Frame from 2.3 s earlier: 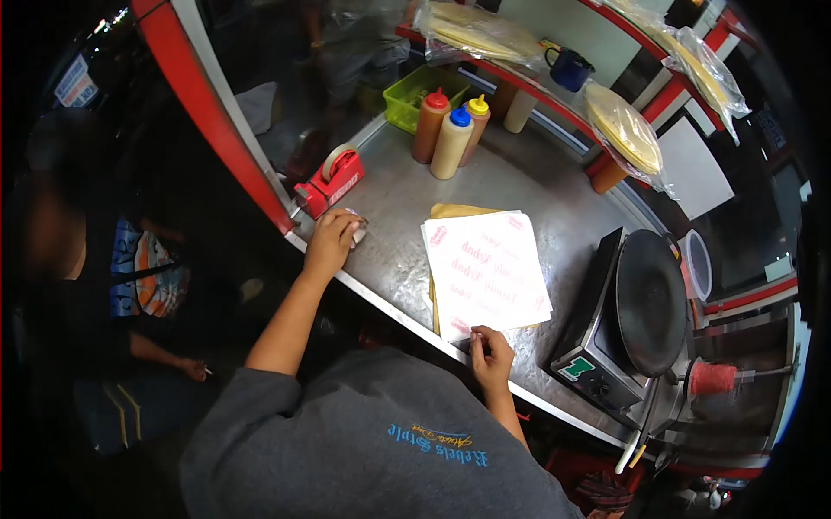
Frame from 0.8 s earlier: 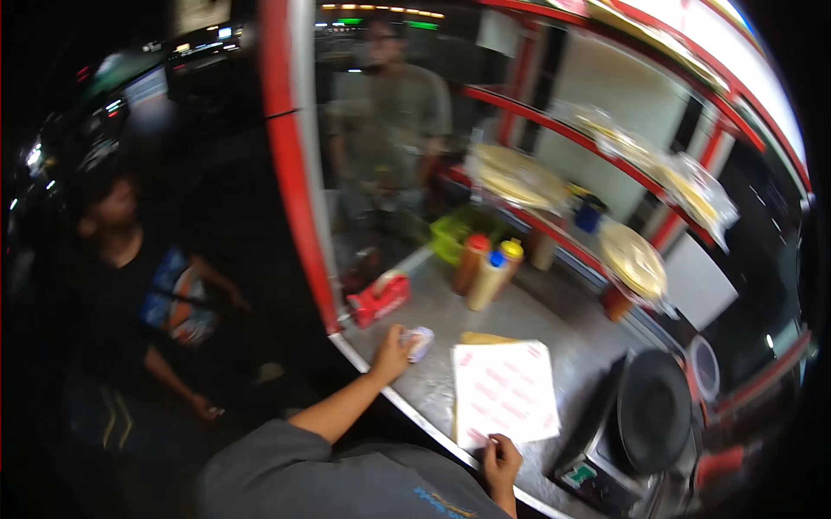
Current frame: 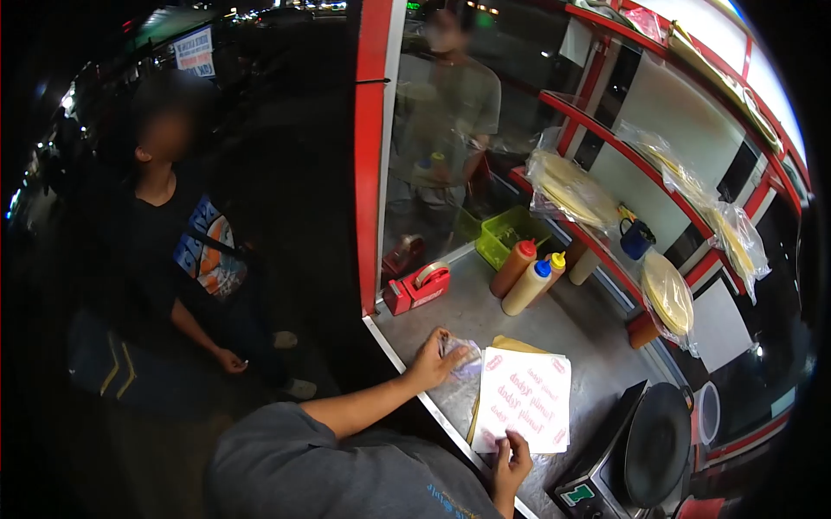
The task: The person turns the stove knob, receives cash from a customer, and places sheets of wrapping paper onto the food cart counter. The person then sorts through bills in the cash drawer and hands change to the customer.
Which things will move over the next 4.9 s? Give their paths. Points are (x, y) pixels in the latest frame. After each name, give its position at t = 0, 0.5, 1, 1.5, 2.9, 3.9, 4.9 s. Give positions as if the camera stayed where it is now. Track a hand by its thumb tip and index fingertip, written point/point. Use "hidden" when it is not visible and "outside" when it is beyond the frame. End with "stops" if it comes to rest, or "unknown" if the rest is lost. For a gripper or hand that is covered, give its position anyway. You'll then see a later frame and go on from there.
bunch of purple banknotes: (461, 357) (472, 430) (489, 419) (493, 429) (470, 413) stops
left hand: (465, 351)/(453, 340) (487, 416)/(480, 401) (487, 395)/(485, 386) (488, 424)/(493, 415) (475, 379)/(494, 389) (476, 386)/(491, 382) (473, 380)/(486, 380)
right hand: (505, 441)/(509, 433) (483, 425)/(491, 420) (505, 425)/(510, 422) (503, 426)/(509, 420) (471, 427)/(488, 418) (474, 428)/(476, 425) (479, 427)/(473, 423)

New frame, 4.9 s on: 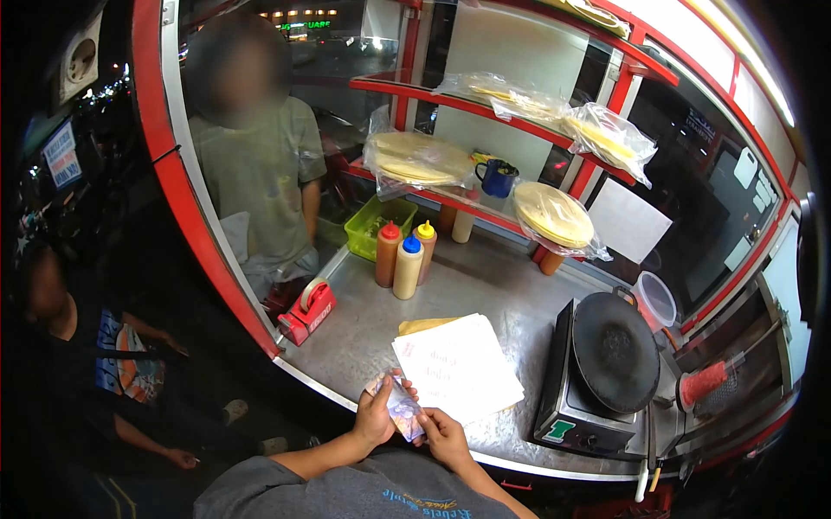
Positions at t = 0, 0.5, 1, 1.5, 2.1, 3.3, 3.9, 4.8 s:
bunch of purple banknotes: (399, 406) (392, 402) (392, 403) (394, 403) (372, 396) (409, 408) (399, 398) (417, 379)
left hand: (386, 378)/(399, 372) (378, 374)/(389, 368) (379, 375)/(390, 369) (381, 381)/(392, 368) (360, 373)/(370, 361) (405, 385)/(417, 373) (399, 378)/(402, 370) (410, 362)/(420, 349)
right hand: (419, 416)/(413, 414) (417, 417)/(411, 413) (416, 418)/(410, 413) (414, 411)/(411, 412) (454, 382)/(452, 382) outside outside (438, 392)/(432, 392)

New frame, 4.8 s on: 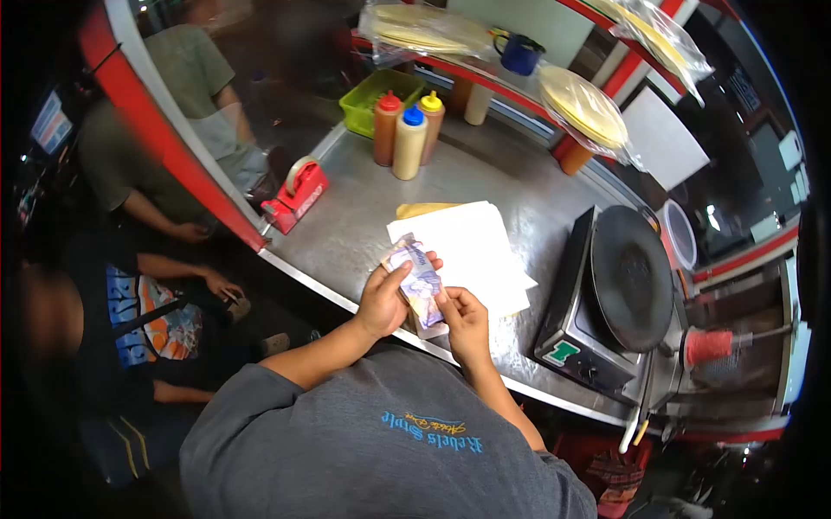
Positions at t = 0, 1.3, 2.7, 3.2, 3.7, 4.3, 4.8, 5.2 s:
bunch of purple banknotes: (417, 279) (406, 285) (406, 294) (406, 291) (400, 286) (480, 377) (482, 397) (486, 397)
wooden cash drawer: hidden hidden hidden hidden (511, 388) (509, 406) stops
left hand: (408, 262)/(421, 246) (404, 279)/(416, 268) (404, 276)/(417, 267) (402, 274)/(411, 263) (398, 273)/(404, 261) (480, 364)/(488, 348) (485, 388)/(491, 373) (491, 385)/(496, 371)
right hand: (440, 294)/(434, 292) (329, 364)/(304, 317) (469, 376)/(472, 369) (502, 386)/(510, 381) (484, 420)/(487, 420) (529, 396)/(528, 388) (510, 388)/(508, 383) (514, 393)/(512, 390)

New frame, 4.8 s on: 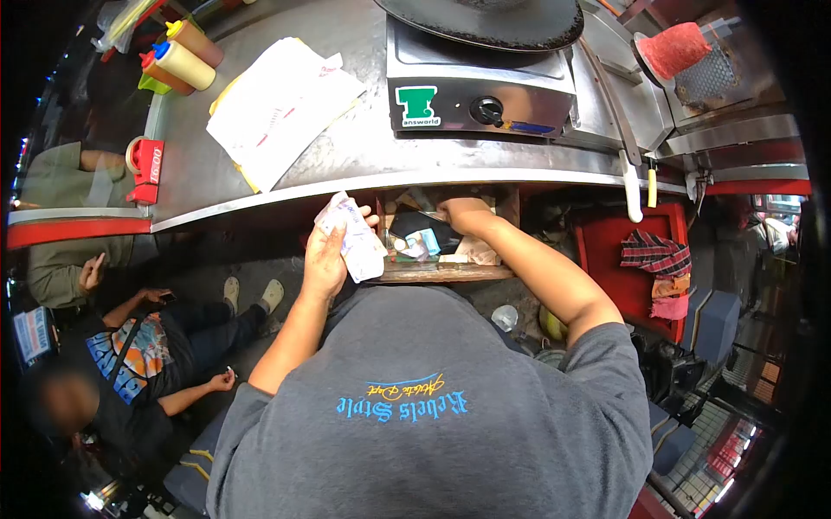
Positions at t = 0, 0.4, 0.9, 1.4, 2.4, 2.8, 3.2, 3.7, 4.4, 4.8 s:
bunch of purple banknotes: (353, 236) (355, 233) (408, 230) (422, 235) (427, 265) (428, 264) (416, 229) (409, 225) stops
left hand: (340, 221)/(352, 200) (342, 213)/(353, 194) (416, 215)/(416, 197) (415, 238)/(444, 225) (416, 259)/(439, 256) (416, 256)/(438, 253) (414, 223)/(429, 198) (415, 205)/(427, 202) (415, 214)/(420, 198) (420, 214)/(422, 202)
right hand: (444, 217)/(442, 212) (453, 221)/(450, 219) (468, 222)/(474, 220) (469, 217)/(463, 208) (459, 224)/(457, 222) (465, 242)/(458, 235) (475, 215)/(473, 208) (459, 227)/(461, 220) (477, 241)/(473, 233) (453, 233)/(457, 232)

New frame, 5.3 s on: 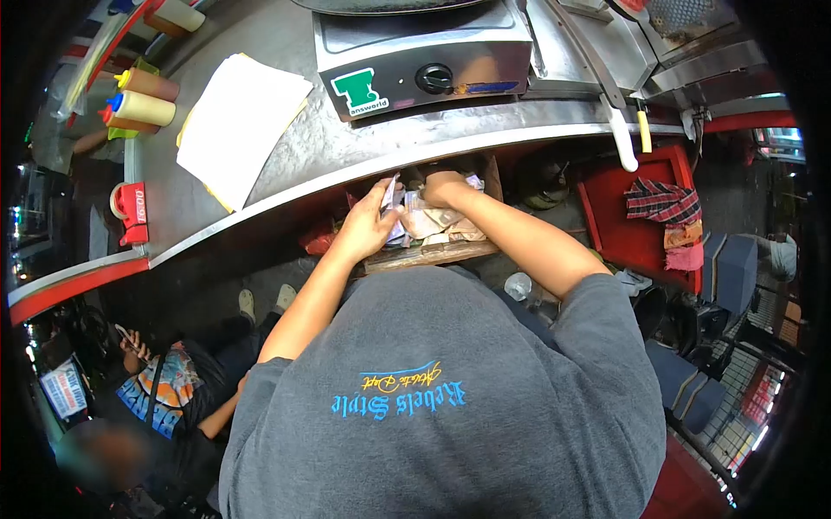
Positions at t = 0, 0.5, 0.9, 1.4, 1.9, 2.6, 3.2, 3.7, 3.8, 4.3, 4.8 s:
bunch of purple banknotes: (392, 208) (395, 215) (412, 212) (409, 227) stops
wooden cash drawer: (426, 221) (426, 221) (426, 221) (426, 221) (426, 221) (426, 221) (426, 221) hidden hidden hidden (450, 214)
crumpled yellow-green banknote: hidden (424, 196) (338, 189) (311, 216) (303, 223) (289, 209) (196, 247) (175, 348) (174, 350) (180, 361) (140, 363)
silver coin: hidden hidden hidden hidden hidden hidden (198, 239) (170, 353) (171, 355) hidden hidden
left hand: (400, 207)/(393, 179) (412, 197)/(410, 186) (315, 191)/(315, 178) (284, 222)/(289, 207) (278, 225)/(283, 212) (265, 214)/(269, 198) (236, 261)/(240, 249) (294, 325)/(304, 301) (297, 318)/(311, 299) (283, 290)/(288, 260) (207, 196)/(201, 184)
right hand: (425, 193)/(429, 189) (445, 200)/(449, 185) (431, 240)/(411, 237) (397, 216)/(393, 214) (383, 211)/(380, 211) (385, 219)/(378, 212) (196, 241)/(195, 226) (168, 350)/(166, 344) (168, 351)/(167, 348) (178, 356)/(176, 355) (391, 271)/(384, 270)

